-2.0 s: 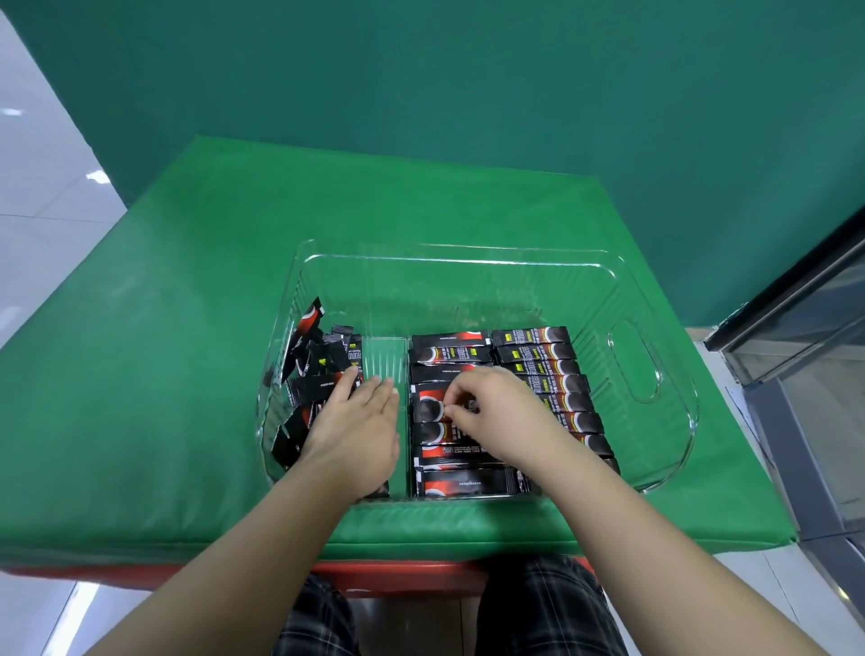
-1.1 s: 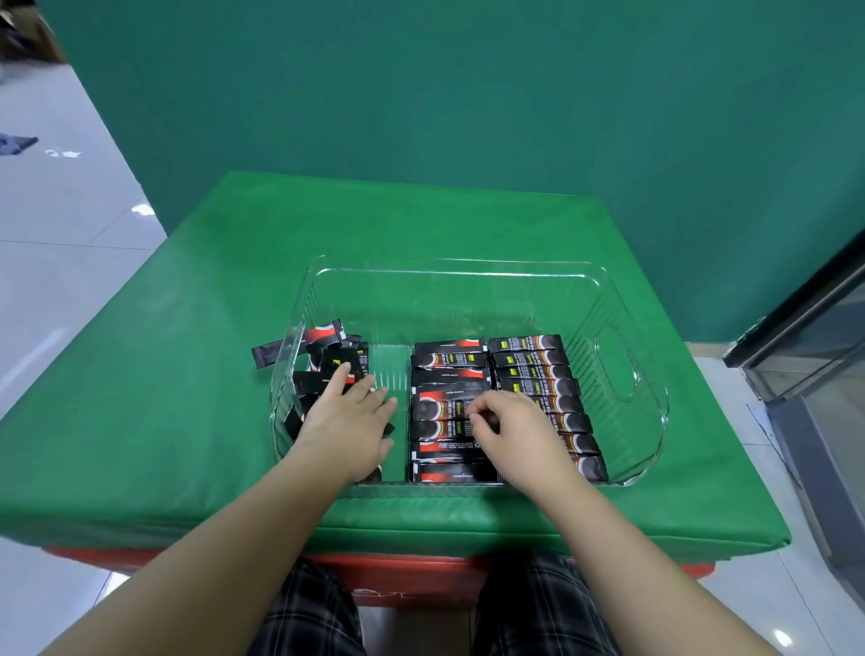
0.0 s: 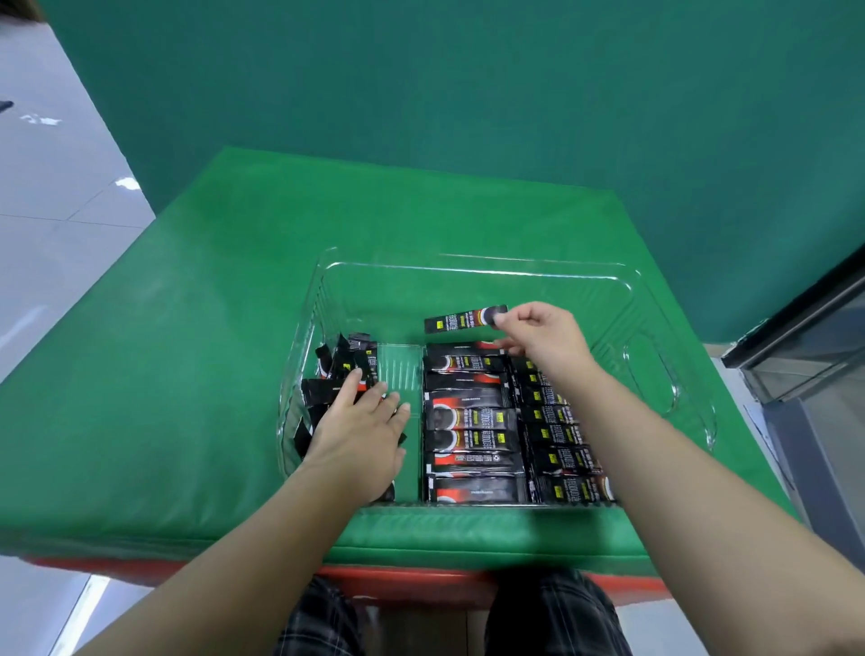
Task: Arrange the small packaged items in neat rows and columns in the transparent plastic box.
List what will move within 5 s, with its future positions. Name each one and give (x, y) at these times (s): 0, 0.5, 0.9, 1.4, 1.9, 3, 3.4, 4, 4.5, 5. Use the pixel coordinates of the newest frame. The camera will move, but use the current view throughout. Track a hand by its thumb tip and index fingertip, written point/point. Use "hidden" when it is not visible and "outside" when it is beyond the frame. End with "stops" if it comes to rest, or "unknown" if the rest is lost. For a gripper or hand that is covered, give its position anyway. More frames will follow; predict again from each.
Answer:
black coffee sachet: (465, 319) (457, 346) stops
black coffee sachet: hidden hidden hidden (364, 364) (400, 324) (456, 369) (446, 366) (456, 360) (466, 355) (466, 355)
right hand: (496, 321)/(500, 327) (477, 337)/(483, 340) (366, 362)/(365, 343) (357, 374)/(363, 368) (398, 311)/(417, 333) (456, 353)/(449, 340) (447, 361)/(445, 340) (389, 356)/(387, 336) (366, 349)/(378, 357) (361, 345)/(364, 348)

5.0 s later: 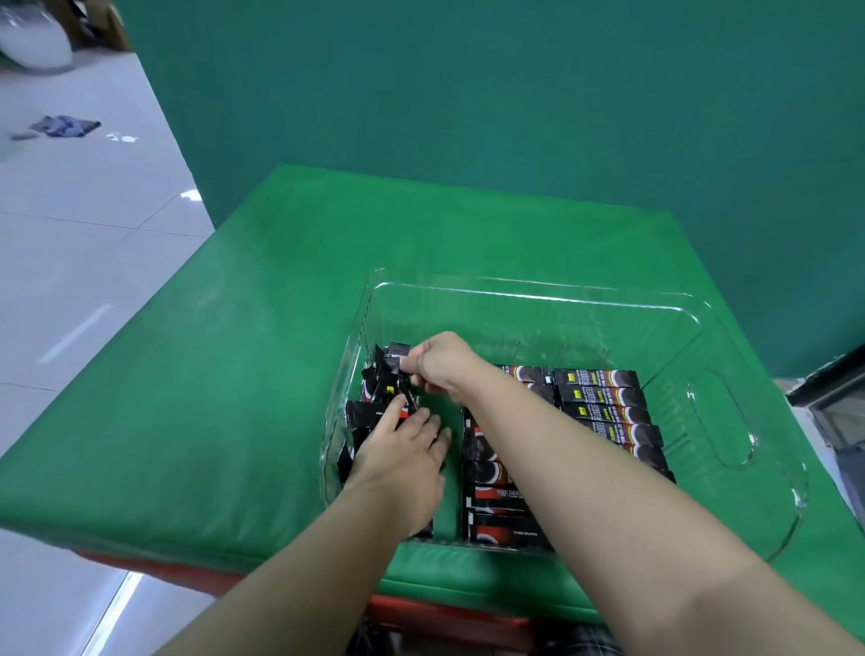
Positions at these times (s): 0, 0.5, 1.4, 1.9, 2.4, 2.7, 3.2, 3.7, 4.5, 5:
black coffee sachet: (401, 364) (424, 370) (493, 399) (491, 404) hidden hidden hidden (509, 407) stops
black coffee sachet: hidden (400, 360) (400, 360) (400, 360) (400, 360) (396, 361) (425, 344) (500, 380) (520, 441) (520, 441)
right hand: (403, 365)/(406, 369) (426, 335)/(421, 343) (483, 395)/(472, 375) (492, 389)/(480, 367) (449, 362)/(427, 350) (433, 370)/(392, 358) (440, 341)/(427, 325) (494, 365)/(492, 351) (463, 394)/(452, 381) (410, 355)/(409, 353)

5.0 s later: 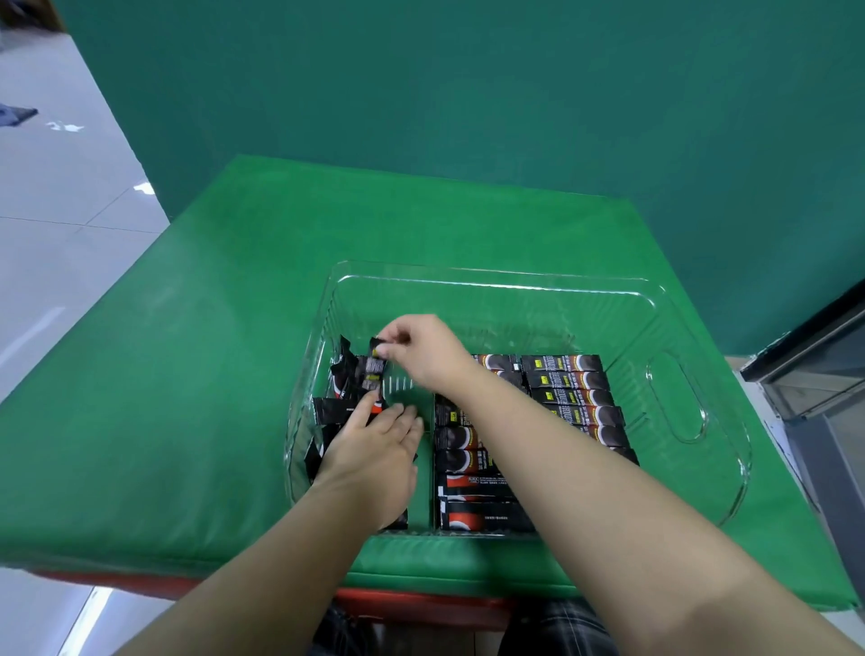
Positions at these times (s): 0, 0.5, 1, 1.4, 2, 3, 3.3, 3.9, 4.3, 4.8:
black coffee sachet: (374, 367) (468, 376) (458, 435) (454, 442) (473, 450) stops
black coffee sachet: hidden hidden hidden hidden hidden (472, 372) (495, 444) (489, 477) (473, 475) (473, 475)
right hand: (377, 348)/(377, 346) (457, 362)/(455, 341) (436, 423)/(430, 414) (443, 433)/(424, 414) (413, 383)/(399, 367) (489, 342)/(497, 333) (515, 403)/(518, 404) (502, 438)/(517, 426) (406, 376)/(406, 377) (374, 357)/(390, 360)

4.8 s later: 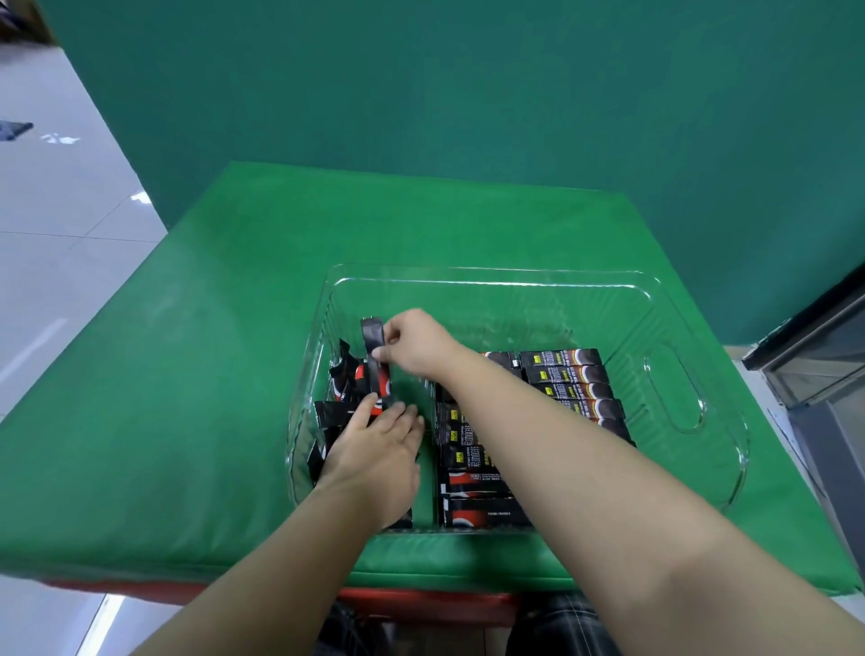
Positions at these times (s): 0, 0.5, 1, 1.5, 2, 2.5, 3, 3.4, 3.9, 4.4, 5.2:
black coffee sachet: (376, 356) (485, 359) (501, 463) (480, 489) stops
black coffee sachet: hidden hidden hidden hidden hidden (367, 369) (381, 363) (493, 353) (485, 477) (489, 509) (489, 509)
right hand: (373, 358)/(390, 361) (469, 357)/(474, 359) (486, 472)/(492, 443) (475, 497)/(467, 455) (441, 412)/(435, 390) (379, 371)/(358, 346) (379, 346)/(380, 341) (467, 342)/(478, 349) (463, 488)/(460, 450) (504, 469)/(489, 452) (471, 491)/(425, 504)

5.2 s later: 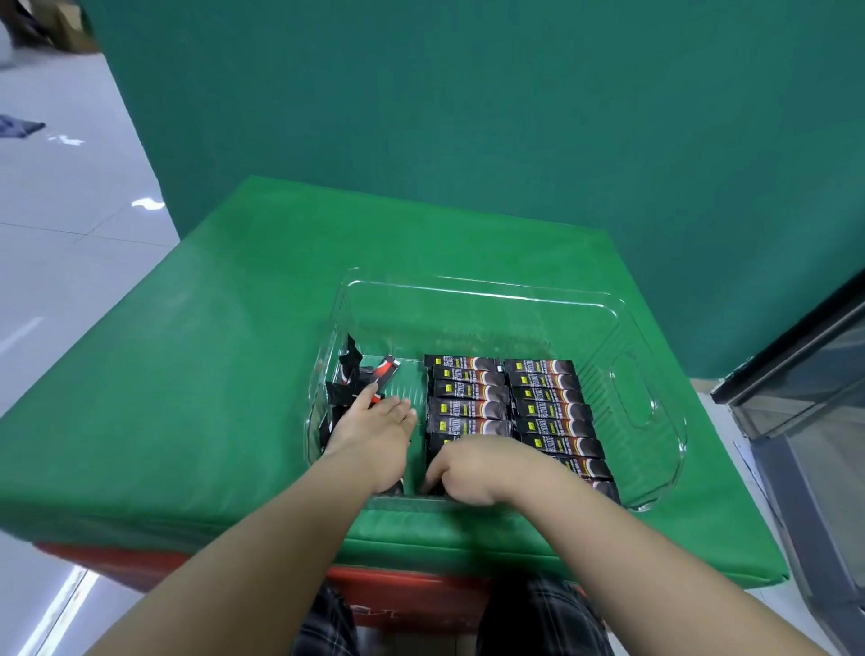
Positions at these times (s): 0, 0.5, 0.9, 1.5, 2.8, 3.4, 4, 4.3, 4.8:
bunch of black coffee sachets: (347, 392) (347, 392) (347, 392) (347, 392) (347, 392) (347, 392) (347, 392) (351, 396) (367, 415)
left hand: (399, 434)/(416, 394) (403, 436)/(415, 397) (403, 435)/(416, 395) (405, 430)/(415, 395) (405, 431)/(416, 395) (405, 429)/(416, 392) (415, 440)/(415, 400) (409, 445)/(409, 406) (370, 441)/(394, 368)
right hand: (455, 470)/(414, 483) (422, 468)/(415, 461) (420, 454)/(414, 450) (426, 431)/(420, 429) (417, 375)/(417, 366) (424, 369)/(427, 367) (501, 455)/(488, 449) (454, 411)/(435, 402) (419, 377)/(405, 396)

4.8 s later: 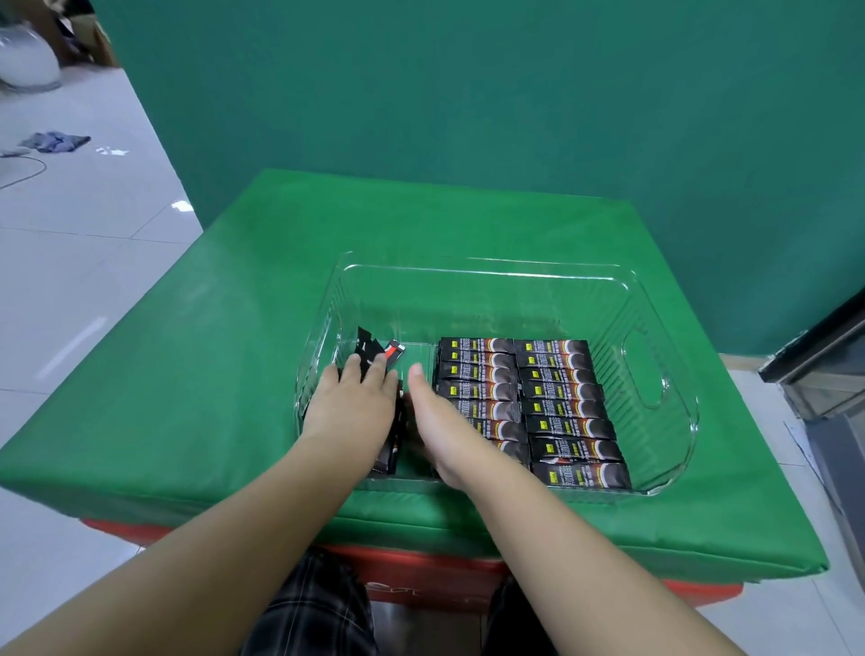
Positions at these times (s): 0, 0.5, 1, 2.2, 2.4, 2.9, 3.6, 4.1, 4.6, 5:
black coffee sachet: hidden hidden hidden hidden hidden (402, 365) (440, 353) (439, 379) (404, 383) (402, 376)
bunch of black coffee sachets: (365, 399) (368, 401) (371, 405) (379, 388) (382, 384) (382, 378) (384, 378) (387, 368) (372, 363) (369, 361)
left hand: (370, 425)/(392, 352) (377, 406)/(404, 337) (369, 416)/(385, 368) (381, 421)/(349, 360) (392, 415)/(357, 362) (396, 433)/(361, 362) (377, 421)/(366, 350) (390, 391)/(372, 329) (400, 376)/(364, 313) (398, 378)/(361, 315)
right hand: (413, 360)/(406, 380) (423, 362)/(395, 386) (409, 364)/(401, 386) (403, 350)/(395, 372) (406, 345)/(401, 366) (396, 362)/(402, 372) (434, 353)/(438, 364) (440, 386)/(444, 395) (406, 396)/(406, 393) (406, 388)/(400, 386)

